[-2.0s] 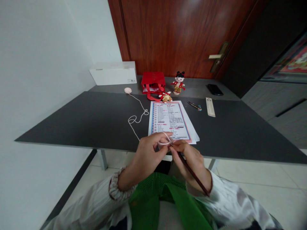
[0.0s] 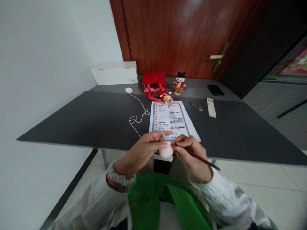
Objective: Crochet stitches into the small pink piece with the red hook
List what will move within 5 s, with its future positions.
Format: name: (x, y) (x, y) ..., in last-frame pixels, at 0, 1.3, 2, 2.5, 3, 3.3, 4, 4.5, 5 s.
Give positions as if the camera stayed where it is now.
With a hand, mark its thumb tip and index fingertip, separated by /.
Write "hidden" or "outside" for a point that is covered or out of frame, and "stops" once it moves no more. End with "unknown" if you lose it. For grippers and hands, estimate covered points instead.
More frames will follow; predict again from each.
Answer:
small pink crochet piece: (166, 150) (165, 151) (165, 149) (165, 147) (163, 143) (166, 143) (164, 146) (163, 144) (164, 151)
red crochet hook: (197, 157) (191, 141) (205, 147) (206, 158) (195, 169) (186, 171) (193, 159) (199, 158) (198, 145)
left hand: (170, 146)/(173, 134) (169, 150)/(172, 146) (167, 146)/(167, 145) (166, 144)/(165, 148) (166, 142)/(167, 146) (168, 142)/(169, 147) (166, 141)/(167, 137) (164, 142)/(165, 145) (167, 149)/(165, 150)
right hand: (176, 148)/(180, 151) (179, 139)/(185, 143) (181, 144)/(186, 148) (179, 147)/(184, 152) (174, 151)/(175, 156) (171, 152)/(168, 157) (172, 148)/(173, 150) (177, 147)/(179, 153) (181, 146)/(186, 149)

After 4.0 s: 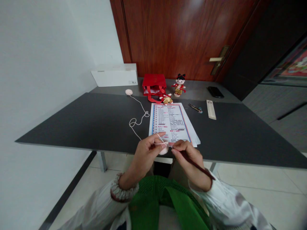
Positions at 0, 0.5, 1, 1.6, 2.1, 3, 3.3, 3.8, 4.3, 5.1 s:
small pink crochet piece: (164, 149) (163, 147) (165, 155) (164, 154) (164, 155) (160, 163) (162, 160) (164, 153) (167, 155) (167, 156)
red crochet hook: (194, 164) (199, 162) (198, 149) (180, 174) (201, 155) (204, 154) (199, 146) (196, 146) (195, 146) (192, 147)
left hand: (166, 145)/(167, 141) (165, 145)/(165, 149) (167, 152)/(166, 153) (170, 147)/(171, 136) (167, 151)/(173, 140) (165, 159)/(174, 153) (168, 157)/(175, 153) (168, 151)/(170, 147) (169, 150)/(176, 138) (167, 152)/(173, 136)
right hand: (172, 151)/(174, 154) (177, 151)/(180, 156) (182, 150)/(187, 153) (169, 155)/(165, 159) (180, 153)/(184, 153) (184, 160)/(188, 158) (186, 149)/(191, 149) (180, 142)/(185, 147) (177, 142)/(179, 146) (172, 154)/(173, 147)

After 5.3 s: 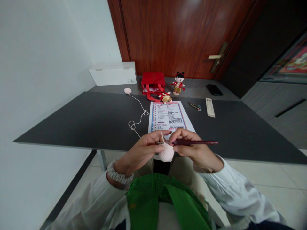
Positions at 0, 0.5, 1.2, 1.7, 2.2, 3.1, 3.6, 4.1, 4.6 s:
small pink crochet piece: (166, 153) (167, 152) (167, 153) (167, 152) (166, 150) (163, 146) (165, 148) (162, 142) (160, 142)
red crochet hook: (191, 143) (190, 141) (192, 140) (191, 140) (191, 140) (200, 163) (188, 164) (192, 160) (199, 162)
left hand: (167, 148)/(171, 133) (168, 148)/(171, 134) (168, 149)/(172, 134) (169, 148)/(171, 134) (168, 147)/(169, 134) (165, 142)/(165, 146) (169, 145)/(169, 142) (163, 139)/(165, 133) (162, 141)/(160, 144)
right hand: (171, 149)/(172, 144) (172, 146)/(174, 143) (171, 146)/(172, 144) (170, 146)/(171, 142) (175, 140)/(177, 140) (179, 151)/(180, 158) (173, 154)/(168, 156) (173, 149)/(173, 150) (178, 154)/(179, 157)

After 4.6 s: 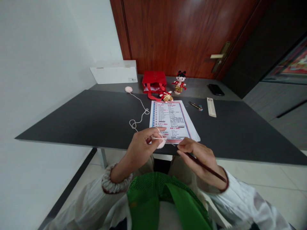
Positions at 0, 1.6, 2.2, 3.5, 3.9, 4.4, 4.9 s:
small pink crochet piece: (161, 142) hidden (166, 150) (166, 153) (167, 155) stops
red crochet hook: (201, 164) (206, 149) (192, 141) (190, 144) (192, 145) (195, 147) (195, 146)
right hand: (179, 155)/(181, 158) (191, 154)/(192, 152) (180, 139)/(183, 142) (176, 143)/(174, 143) (174, 153)/(174, 144) (174, 154)/(176, 145) (174, 150)/(177, 142)

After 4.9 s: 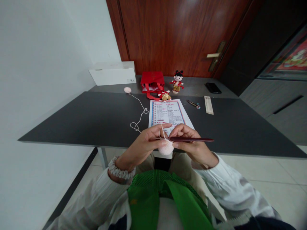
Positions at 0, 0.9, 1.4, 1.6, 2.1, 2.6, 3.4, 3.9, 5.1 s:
red crochet hook: (189, 140) (187, 136) (187, 138) (186, 137) (185, 137) (184, 138) (185, 138) (190, 136) (198, 138)
left hand: (169, 145)/(173, 126) (167, 142)/(170, 126) (166, 140)/(167, 124) (166, 141)/(168, 125) (167, 142)/(166, 123) (167, 140)/(166, 124) stops
right hand: (171, 144)/(173, 137) (172, 141)/(173, 136) (173, 137)/(175, 135) (173, 137)/(175, 135) (173, 137)/(174, 137) (173, 138)/(172, 139) (173, 138)/(174, 138) (177, 137)/(178, 139) (181, 137)/(183, 141)

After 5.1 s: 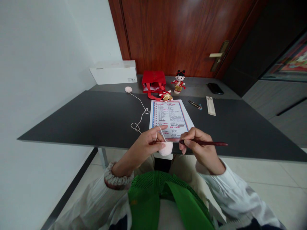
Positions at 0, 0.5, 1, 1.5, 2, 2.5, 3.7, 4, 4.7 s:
small pink crochet piece: (166, 149) (167, 151) (167, 152) (171, 145) (171, 143) (171, 143) (171, 145) stops
red crochet hook: (201, 142) (189, 138) (186, 142) (194, 141) (195, 141) (195, 139) stops
left hand: (168, 145)/(169, 128) (168, 147)/(170, 130) (167, 149)/(170, 131) (175, 145)/(177, 124) (175, 139)/(177, 121) (175, 139)/(177, 121) (175, 140)/(177, 124) (175, 140)/(176, 124) (176, 143)/(177, 124)
right hand: (182, 140)/(185, 145) (179, 136)/(181, 139) (175, 140)/(172, 142) (181, 138)/(178, 137) (176, 140)/(178, 137) (176, 139)/(179, 136) (178, 139)/(180, 138) (178, 139)/(182, 137) (179, 141)/(182, 139)

